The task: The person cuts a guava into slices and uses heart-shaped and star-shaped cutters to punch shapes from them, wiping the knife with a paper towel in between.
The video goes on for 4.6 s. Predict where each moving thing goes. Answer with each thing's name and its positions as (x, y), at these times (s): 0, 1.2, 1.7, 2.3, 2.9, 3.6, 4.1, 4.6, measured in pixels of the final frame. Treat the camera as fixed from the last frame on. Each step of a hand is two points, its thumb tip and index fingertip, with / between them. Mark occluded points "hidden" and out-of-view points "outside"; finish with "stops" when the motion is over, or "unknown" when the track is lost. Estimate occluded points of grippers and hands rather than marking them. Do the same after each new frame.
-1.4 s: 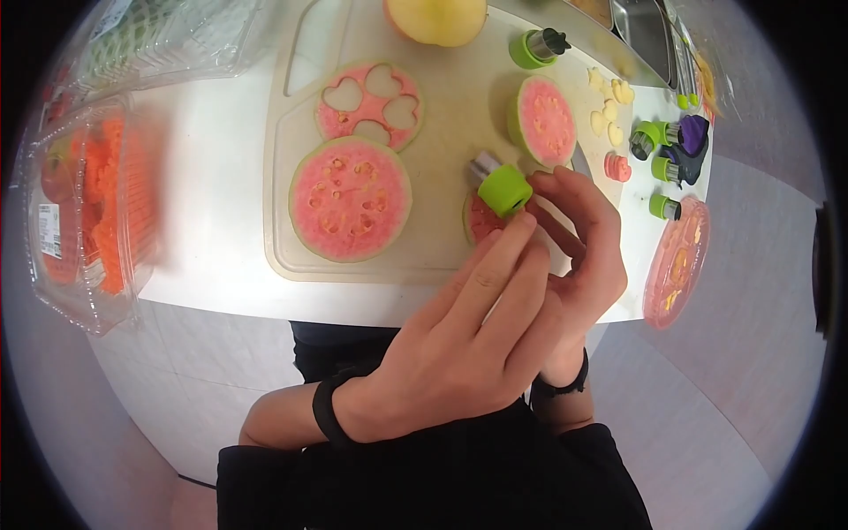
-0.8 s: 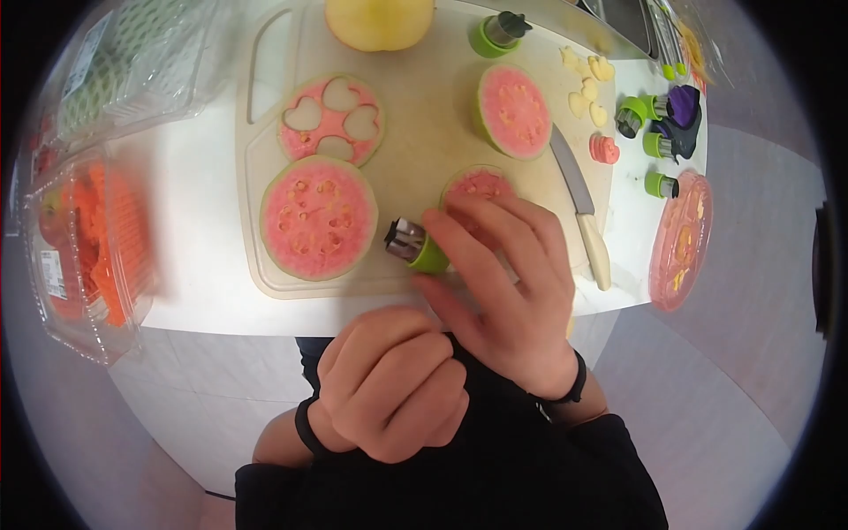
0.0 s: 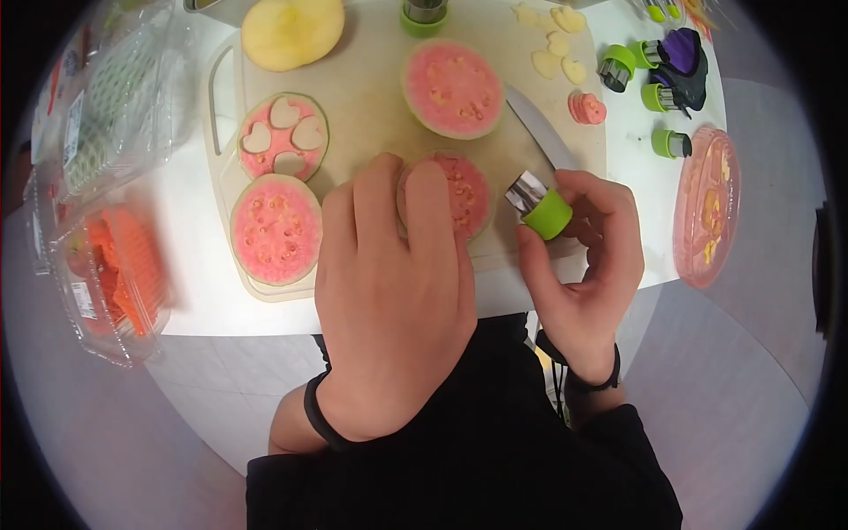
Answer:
small green-handled star cutter: (539, 207) (489, 191) (489, 189) (490, 191) (481, 198) (478, 205) (471, 201) (466, 187)
left hand: (431, 238)/(433, 167) (446, 283)/(447, 234) (443, 271)/(445, 237) (445, 274)/(446, 240) (464, 269)/(471, 222) (488, 259)/(499, 210) (483, 250)/(489, 204) (468, 273)/(488, 197)
right hand: (529, 231)/(557, 173) (488, 217)/(508, 177) (488, 216)/(508, 180) (488, 216)/(508, 183) (480, 230)/(514, 184) (498, 226)/(531, 173) (501, 215)/(529, 166) (497, 203)/(514, 155)

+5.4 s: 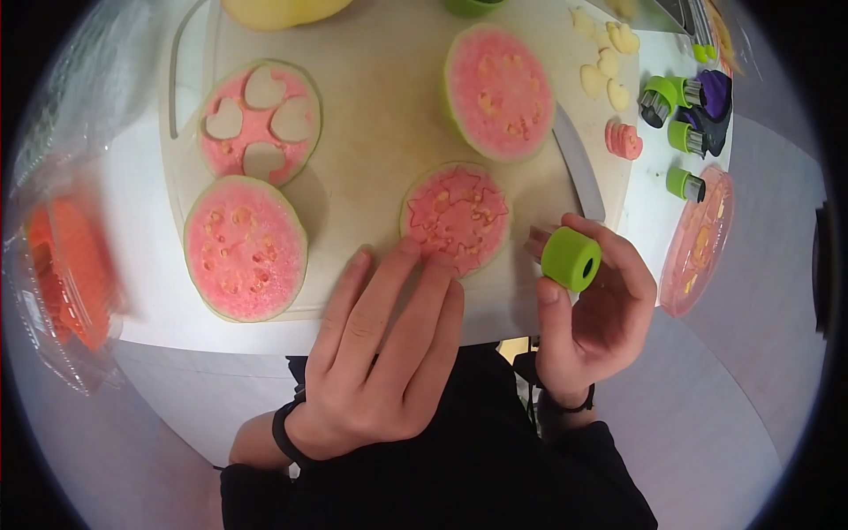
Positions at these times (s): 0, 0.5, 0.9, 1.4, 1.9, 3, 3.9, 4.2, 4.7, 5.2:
small green-handled star cutter: (564, 256) (572, 284) (577, 288) (573, 282) (587, 294) (621, 327) (580, 312) (593, 286) (563, 286) (598, 289)
thin guava slice with star cuts: (454, 219) (455, 218) (458, 221) (473, 219) (501, 273) (515, 328) (474, 252) (463, 250) (474, 253) (526, 293)
left hand: (421, 319)/(440, 283) (427, 303)/(432, 280) (429, 277)/(431, 251) (451, 285)/(475, 260) (429, 318)/(450, 284) (415, 343)/(459, 335) (413, 281)/(449, 239) (402, 293)/(439, 245) (432, 287)/(436, 209) (476, 315)/(441, 199)
right hand: (535, 282)/(603, 226) (554, 305)/(585, 243) (572, 326)/(563, 242) (572, 308)/(556, 240) (542, 292)/(557, 232) (550, 293)/(580, 281) (543, 274)/(554, 261) (564, 297)/(577, 237) (510, 270)/(529, 211) (535, 293)/(542, 213)

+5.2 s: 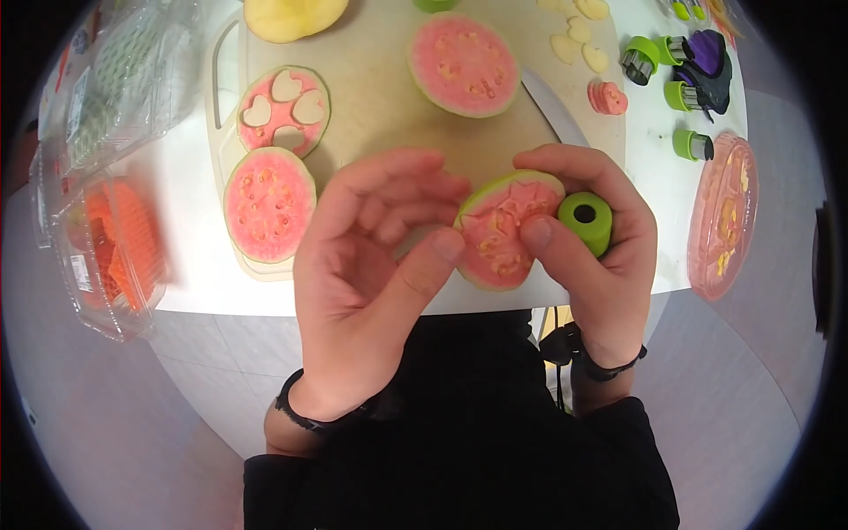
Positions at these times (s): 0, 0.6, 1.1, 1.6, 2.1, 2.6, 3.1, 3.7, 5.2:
small green-handled star cutter: (583, 224) (579, 229) (577, 224) (560, 252) (550, 254) (533, 264) (542, 259) (539, 244) (657, 172)
thin guava slice with star cuts: (507, 229) (506, 233) (503, 225) (472, 203) (476, 204) (463, 208) (461, 213) (453, 213) (448, 221)
pink guava star piece: hidden hidden (482, 235) (480, 224) (483, 235) (473, 249) (476, 247) (474, 235) (603, 139)
left hand: (455, 245)/(417, 149) (460, 246)/(442, 167) (458, 253)/(435, 176) (445, 248)/(417, 184) (444, 258)/(420, 204) (432, 248)/(424, 197) (437, 254)/(437, 189) (441, 262)/(422, 179) (440, 242)/(439, 190)
right hand: (517, 230)/(516, 158) (509, 234)/(510, 160) (511, 222)/(520, 152) (490, 241)/(501, 209) (485, 245)/(495, 227) (471, 261)/(473, 239) (477, 258)/(479, 239) (474, 249)/(472, 222) (618, 146)/(626, 134)

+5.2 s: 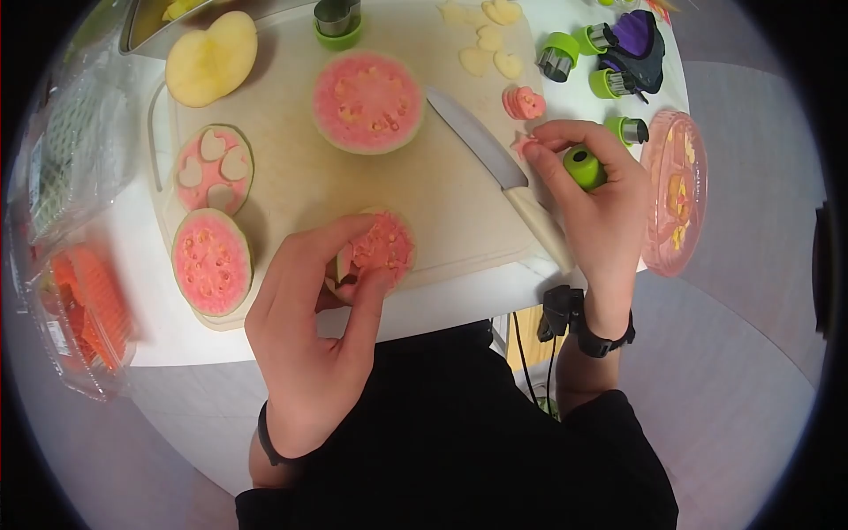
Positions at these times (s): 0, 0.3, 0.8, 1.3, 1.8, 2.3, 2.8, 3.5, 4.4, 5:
small green-handled star cutter: (583, 167) (614, 222) (484, 257) (472, 259) (473, 268) (467, 267) (462, 266) (450, 262) (453, 247) (443, 257)
thin guava slice with star cuts: (372, 254) (378, 261) (375, 275) (376, 280) (376, 288) (361, 286) (361, 292) (362, 297) (380, 290) (378, 301)
left hand: (369, 275)/(359, 227) (373, 292)/(348, 242) (342, 290)/(337, 240) (362, 296)/(359, 265) (379, 300)/(370, 271) (374, 298)/(368, 266) (385, 312)/(367, 276) (383, 320)/(362, 283) (322, 293)/(353, 258) (365, 305)/(377, 278)
right hand: (540, 149)/(547, 135) (552, 202)/(562, 165) (406, 265)/(398, 224) (398, 272)/(396, 249) (398, 281)/(405, 265) (393, 278)/(409, 272) (388, 282)/(406, 278) (377, 278)/(385, 281) (390, 245)/(385, 266) (385, 265)/(384, 270)

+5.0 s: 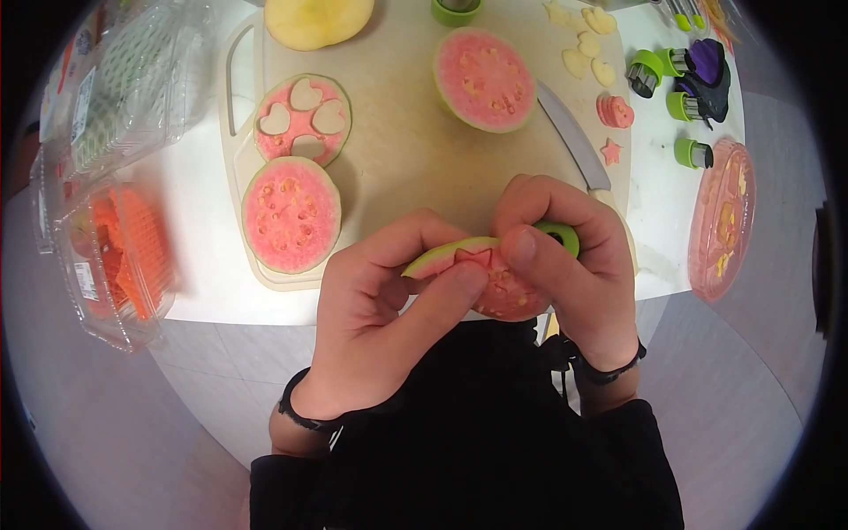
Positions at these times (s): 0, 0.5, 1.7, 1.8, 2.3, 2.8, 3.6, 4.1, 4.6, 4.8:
small green-handled star cutter: (559, 241) (563, 246) (569, 230) (553, 221) (566, 248) (566, 243) stops
thin guava slice with star cuts: (488, 276) (488, 276) (484, 264) (481, 259) (487, 254) (494, 266) (486, 267) (487, 257) (484, 255) (481, 252)
left hand: (472, 278)/(487, 253) (462, 275)/(477, 255) (425, 264)/(461, 213) (422, 262)/(459, 214) (461, 277)/(460, 229) (475, 287)/(476, 246) (468, 278)/(480, 257) (475, 284)/(483, 238) (484, 283)/(486, 232) (480, 274)/(479, 231)
right hand: (506, 240)/(495, 247) (503, 250)/(496, 247) (508, 226)/(501, 216) (510, 230)/(504, 214) (497, 271)/(500, 232) (510, 255)/(495, 234) (505, 262)/(486, 241) (506, 242)/(492, 232) (506, 244)/(500, 238) (498, 249)/(497, 237)

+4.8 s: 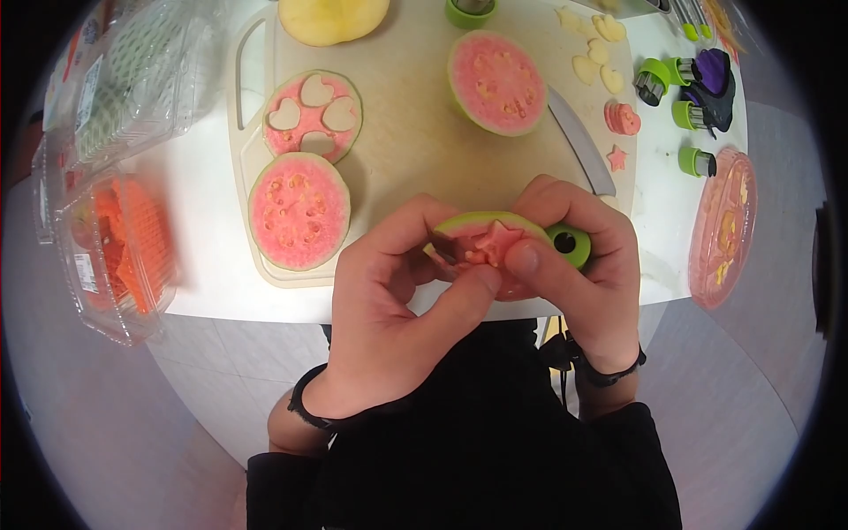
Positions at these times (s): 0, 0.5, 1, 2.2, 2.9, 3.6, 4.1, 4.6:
small green-handled star cutter: (568, 246) (564, 253) (564, 251) (573, 251) (578, 268) (584, 260) (610, 253) (597, 247)
thin guava slice with star cuts: (490, 254) (487, 249) (488, 250) (483, 254) (477, 260) (481, 260) (532, 214) (507, 215)
pink guava star piece: (497, 242) (498, 240) (500, 243) (492, 252) hidden hidden (432, 231) (464, 241)
left hand: (488, 276)/(488, 233) (482, 268)/(473, 250) (483, 273)/(473, 251) (495, 276)/(492, 235) (483, 268)/(480, 241) (458, 252)/(467, 228) (411, 246)/(452, 225) (436, 262)/(479, 221)
right hand: (508, 252)/(505, 239) (495, 268)/(497, 243) (501, 267)/(505, 247) (509, 263)/(521, 249) (501, 276)/(514, 256) (512, 261)/(518, 243) (550, 237)/(549, 222) (543, 232)/(543, 210)

